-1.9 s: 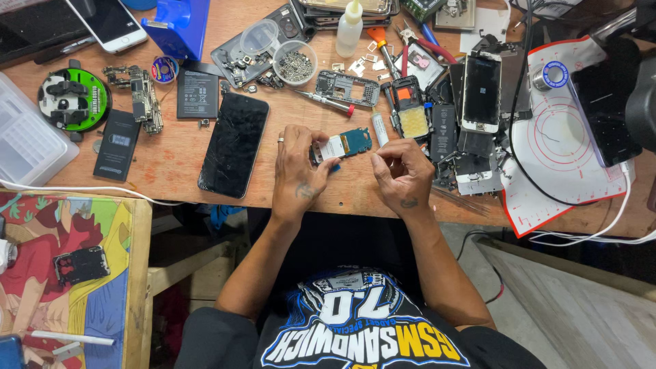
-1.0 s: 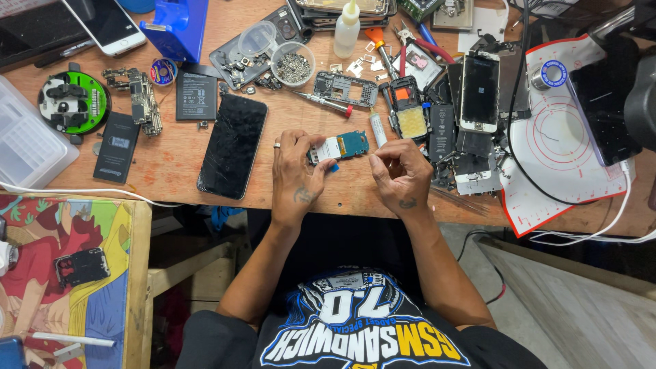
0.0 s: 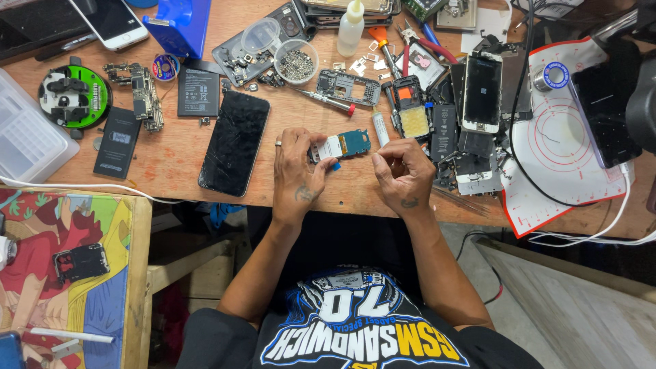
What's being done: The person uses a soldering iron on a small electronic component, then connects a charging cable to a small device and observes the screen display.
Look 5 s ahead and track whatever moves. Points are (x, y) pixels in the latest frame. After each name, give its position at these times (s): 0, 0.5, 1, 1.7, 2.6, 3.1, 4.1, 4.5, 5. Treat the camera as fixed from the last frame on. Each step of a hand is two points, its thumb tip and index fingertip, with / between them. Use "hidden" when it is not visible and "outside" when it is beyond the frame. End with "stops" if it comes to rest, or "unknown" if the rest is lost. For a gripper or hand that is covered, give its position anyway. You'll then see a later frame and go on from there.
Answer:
gray corded soldering iron: hidden hidden hidden hidden outside outside (398, 144) (412, 126) (404, 168)
right hand: (376, 154)/(381, 155) (375, 154)/(381, 156) (375, 154)/(381, 155) (374, 153)/(381, 155) (465, 21)/(495, 3) outside (398, 144)/(401, 133) (411, 128)/(422, 120) (394, 169)/(403, 157)

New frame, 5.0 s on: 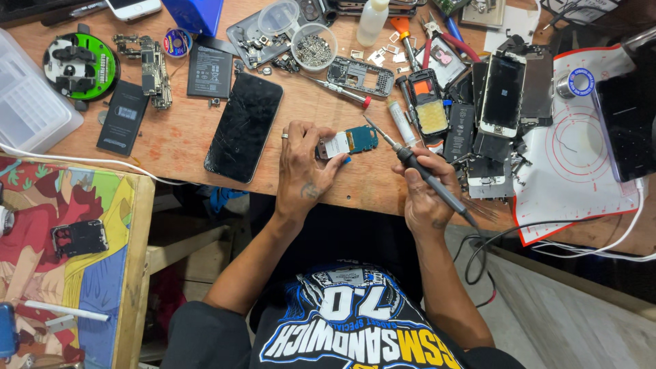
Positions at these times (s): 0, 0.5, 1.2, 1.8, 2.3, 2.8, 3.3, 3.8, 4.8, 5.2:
gray corded soldering iron: (422, 172) (548, 211) (424, 158) (417, 174) (414, 169) (414, 169) (415, 168) (413, 169) stops
right hand: (410, 171)/(420, 159) (566, 212)/(538, 201) (426, 153)/(424, 154) (401, 165)/(414, 163) (399, 160)/(410, 157) (398, 160)/(409, 157) (397, 159)/(409, 156) stops

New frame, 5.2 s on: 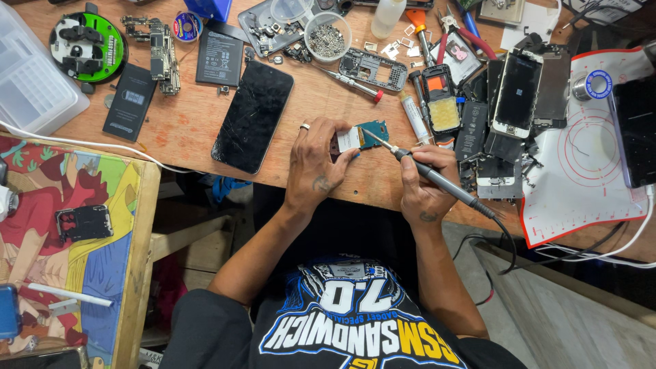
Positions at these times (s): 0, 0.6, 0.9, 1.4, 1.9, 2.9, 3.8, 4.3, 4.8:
gray corded soldering iron: (423, 168) (423, 175) (416, 178) (412, 180) (410, 178) (416, 185) (418, 182) (428, 178) (423, 177)
right hand: (405, 158)/(419, 156) (405, 165)/(416, 160) (401, 172)/(406, 163) (397, 175)/(400, 167) (395, 172)/(398, 166) (402, 181)/(405, 176) (402, 176)/(404, 171) (415, 169)/(422, 164) (409, 168)/(417, 163)

